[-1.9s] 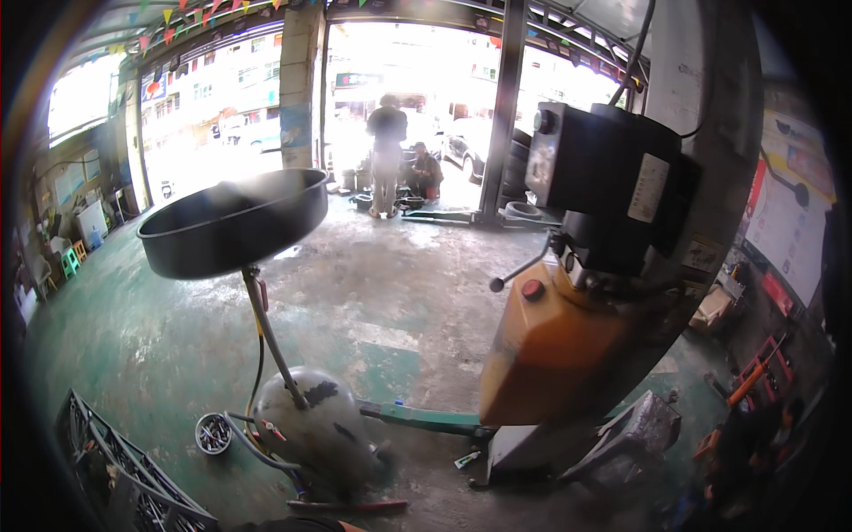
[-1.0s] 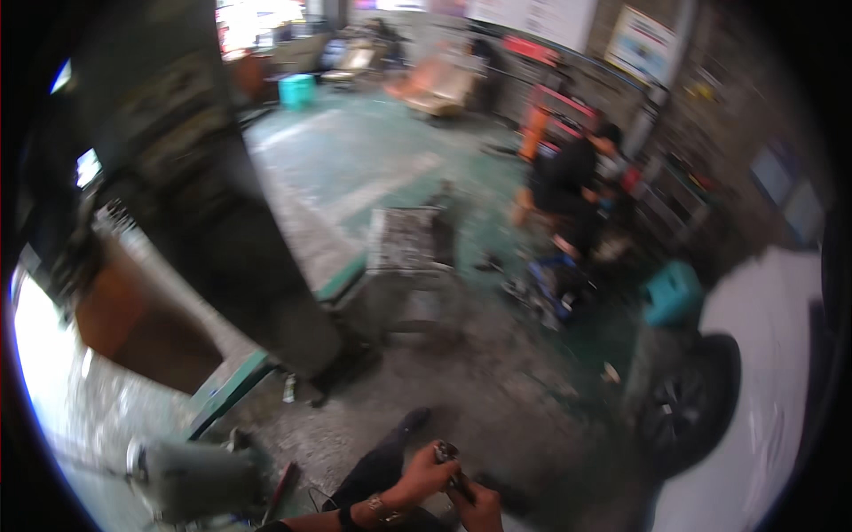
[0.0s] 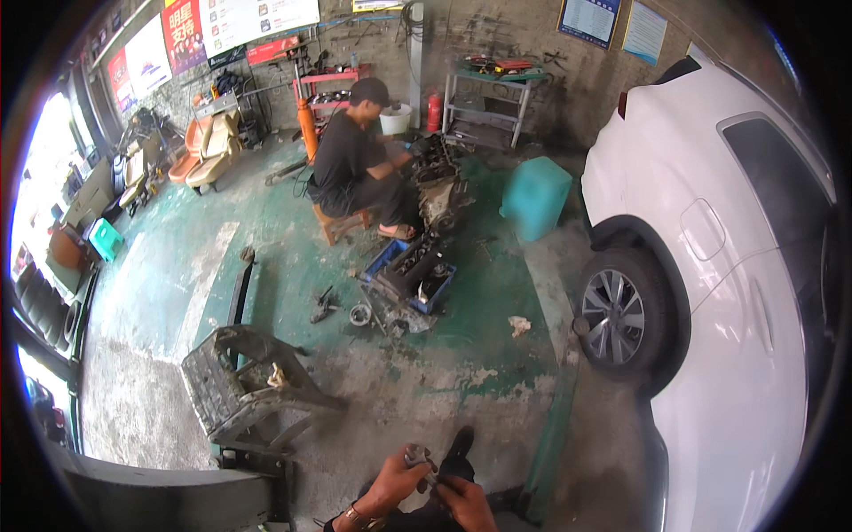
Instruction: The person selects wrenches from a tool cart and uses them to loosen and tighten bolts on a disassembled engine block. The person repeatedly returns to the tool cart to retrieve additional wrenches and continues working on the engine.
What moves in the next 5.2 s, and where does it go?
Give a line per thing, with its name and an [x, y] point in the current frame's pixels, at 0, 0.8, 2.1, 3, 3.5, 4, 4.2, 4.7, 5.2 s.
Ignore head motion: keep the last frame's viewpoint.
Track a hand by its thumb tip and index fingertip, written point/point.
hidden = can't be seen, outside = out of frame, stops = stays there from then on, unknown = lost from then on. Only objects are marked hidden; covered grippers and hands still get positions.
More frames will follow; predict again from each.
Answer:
silver combination wrench: [418, 463] [574, 354] [506, 207] [469, 186] [458, 216] [456, 215] [457, 215] [459, 210] [460, 209]
long silver combination wrench: [441, 488] [579, 389] [578, 208] [521, 169] [484, 206] [471, 205] [471, 202] stops
left hand: [429, 464]/[430, 460] [584, 349]/[581, 364] [498, 196]/[505, 201] [453, 181]/[461, 183] [445, 212]/[451, 213] [447, 209]/[450, 211] [450, 208]/[451, 208] [459, 200]/[456, 198] [461, 199]/[459, 197]
right hand: [437, 480]/[432, 474] [584, 385]/[573, 384] [582, 208]/[576, 211] [532, 169]/[524, 170] [491, 204]/[487, 204] [477, 205]/[473, 203] stops

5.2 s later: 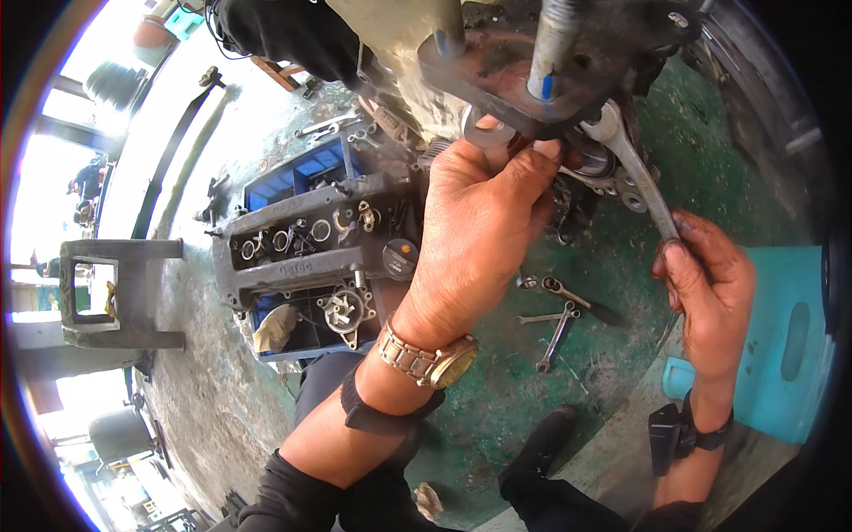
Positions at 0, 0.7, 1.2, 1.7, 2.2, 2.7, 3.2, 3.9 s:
silver combination wrench: [503, 197] [502, 187] [501, 185] [501, 187] [444, 176] [432, 116] [425, 115] [428, 133]
left hand: [551, 144]/[562, 119] [549, 131]/[552, 148] [548, 129]/[555, 144] [550, 137]/[553, 149] [405, 112]/[472, 94] [399, 93]/outside [474, 134]/[478, 37] [457, 70]/[484, 46]
right hand: [669, 249]/[665, 215] [667, 232]/[664, 199] [661, 224]/[650, 196] [647, 225]/[642, 210] [644, 219]/[634, 212] [632, 210]/[629, 238] [632, 212]/[645, 246] [633, 209]/[639, 234]

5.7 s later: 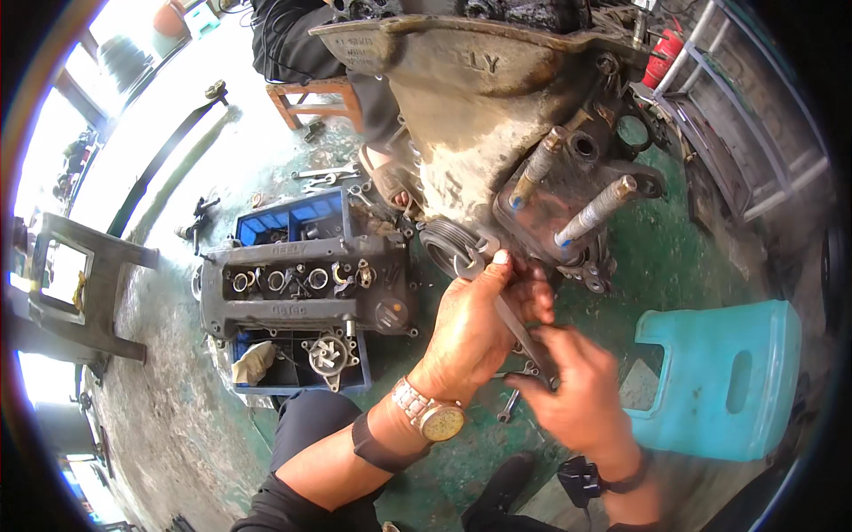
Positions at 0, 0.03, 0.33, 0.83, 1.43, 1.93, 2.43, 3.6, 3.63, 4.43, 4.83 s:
silver combination wrench: [485, 295] [485, 296] [497, 287] [449, 239] [454, 237] [462, 237] [464, 236] [468, 232] stops
long silver combination wrench: [522, 332] [523, 334] [538, 312] [601, 270] [612, 266] [615, 267] [612, 269] [608, 271] [608, 271] [613, 282] [613, 277]
left hand: [506, 256]/[537, 268] [505, 256]/[537, 268] [532, 260]/[530, 255] [445, 194]/[478, 204] [506, 194]/[518, 205] [474, 195]/[500, 217] [488, 201]/[507, 225] [501, 196]/[519, 191] stops
right hand: [529, 368]/[548, 329] [516, 376]/[533, 334] [564, 344]/[562, 324] [616, 302]/[601, 304] [626, 300]/[616, 291] [630, 304]/[624, 298] [624, 303]/[613, 290] [627, 303]/[617, 299] [625, 303]/[615, 301] [633, 305]/[618, 287] [634, 302]/[623, 285]

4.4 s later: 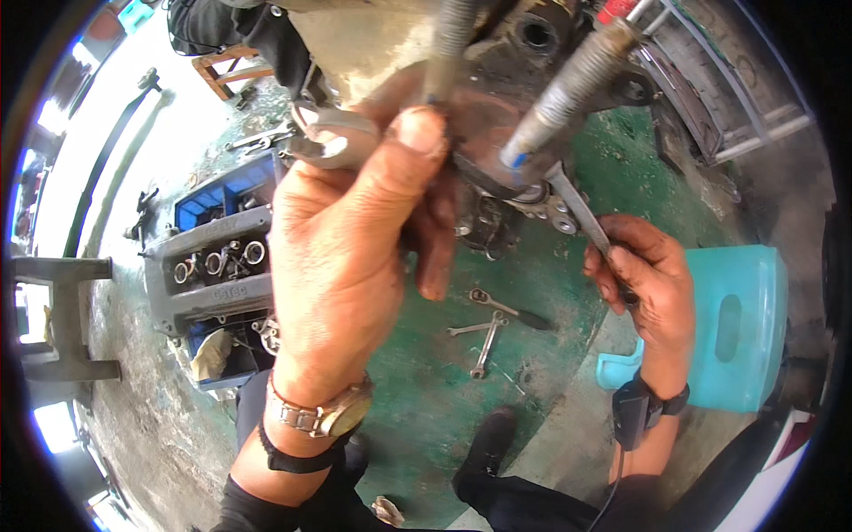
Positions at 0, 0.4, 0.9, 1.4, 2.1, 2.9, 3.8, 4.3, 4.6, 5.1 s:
silver combination wrench: [379, 166] [377, 165] [374, 164] [414, 200] [414, 247] hidden [471, 296] [476, 300] [472, 289] [464, 305]
long silver combination wrench: [587, 221] [587, 215] [588, 208] [570, 213] [498, 258] hidden [543, 248] [569, 234] [581, 218] [606, 209]
left hand: [409, 106]/[445, 111] [416, 107]/[447, 107] [412, 100]/[454, 100] [370, 116]/[436, 137] [404, 158]/[459, 180] [479, 187]/[517, 217] [541, 206]/[535, 214] [536, 185]/[545, 190] [534, 180]/[540, 173] [534, 186]/[537, 166]
right hand: [615, 248]/[593, 227] [615, 245]/[598, 224] [612, 245]/[601, 219] [593, 249]/[581, 230] [532, 304]/[511, 282] [631, 233]/[586, 198] [530, 259]/[527, 261] [577, 282]/[575, 234] [592, 262]/[591, 216] [627, 245]/[629, 203]

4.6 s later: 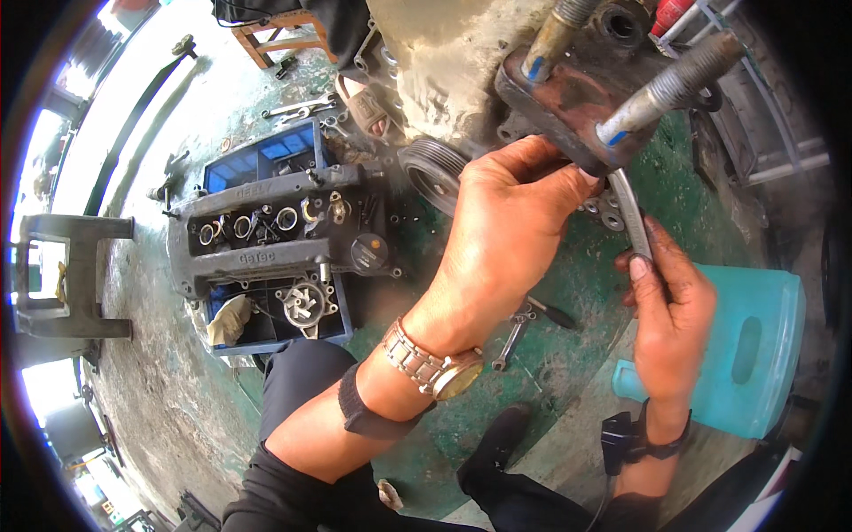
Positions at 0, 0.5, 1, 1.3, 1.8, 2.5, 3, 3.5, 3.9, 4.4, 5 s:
silver combination wrench: [522, 273] [513, 288] [523, 263] [521, 270] [498, 296] [525, 279] [529, 277] [527, 277] [518, 275] stops
long silver combination wrench: [631, 215] [656, 209] [602, 216] [596, 251] [691, 250] [655, 240] [644, 227] [637, 219] [648, 215] [632, 216] [627, 214]
left hand: [595, 170]/[598, 164] [596, 175]/[597, 156] [582, 165]/[588, 155] [602, 181]/[603, 184] [582, 191]/[578, 220] [587, 174]/[585, 162] [593, 186]/[595, 154] [589, 175]/[592, 158] [592, 181]/[593, 160] [590, 175]/[592, 156] [590, 173]/[594, 157]
right hand: [638, 261]/[640, 215] [673, 247]/[678, 207] [594, 249]/[589, 219] [586, 277]/[578, 265] [738, 245]/[720, 230] [713, 309]/[706, 259] [664, 281]/[666, 251] [647, 265]/[652, 239] [662, 252]/[661, 230] [636, 249]/[630, 224] [623, 243]/[618, 217]

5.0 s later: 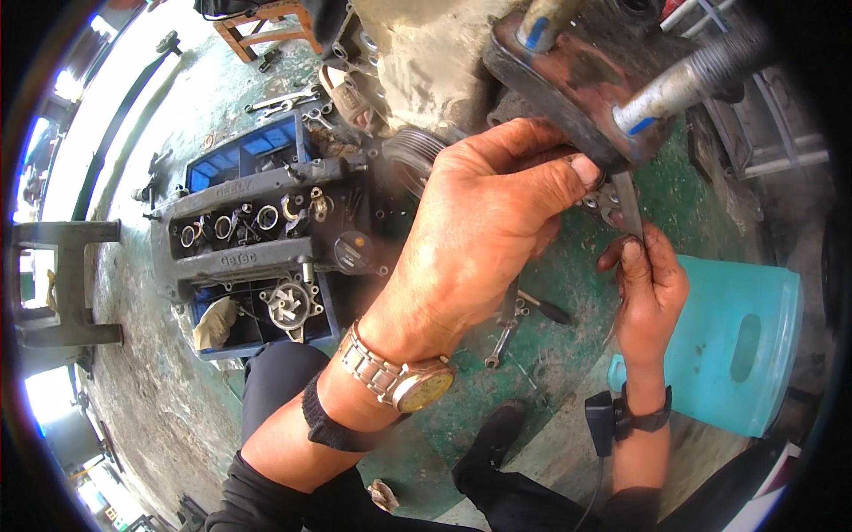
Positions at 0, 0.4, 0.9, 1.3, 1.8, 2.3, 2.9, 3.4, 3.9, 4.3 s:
silver combination wrench: [511, 277] hidden hidden hidden hidden hidden [425, 299] [429, 295] [439, 295] [438, 287]
long silver combination wrench: [628, 210] [622, 206] [627, 208] [624, 211] [614, 203] [622, 187] [668, 209] [667, 205] [660, 187] [669, 187]
left hand: [594, 166]/[596, 148] [532, 127]/[555, 141] [525, 10]/[531, 85] [565, 44]/[527, 69] [611, 27]/[528, 39] [585, 12]/[557, 56] [597, 2]/[579, 37] outside/[586, 26] outside/[587, 24] outside/[582, 22]
right hand: [625, 242]/[619, 213] [622, 242]/[615, 214] [612, 227]/[602, 244] [615, 225]/[607, 252] [613, 221]/[599, 241] [647, 209]/[635, 236] [732, 218]/[698, 209] [784, 230]/[732, 199] [778, 224]/[765, 206] [794, 225]/[780, 210]

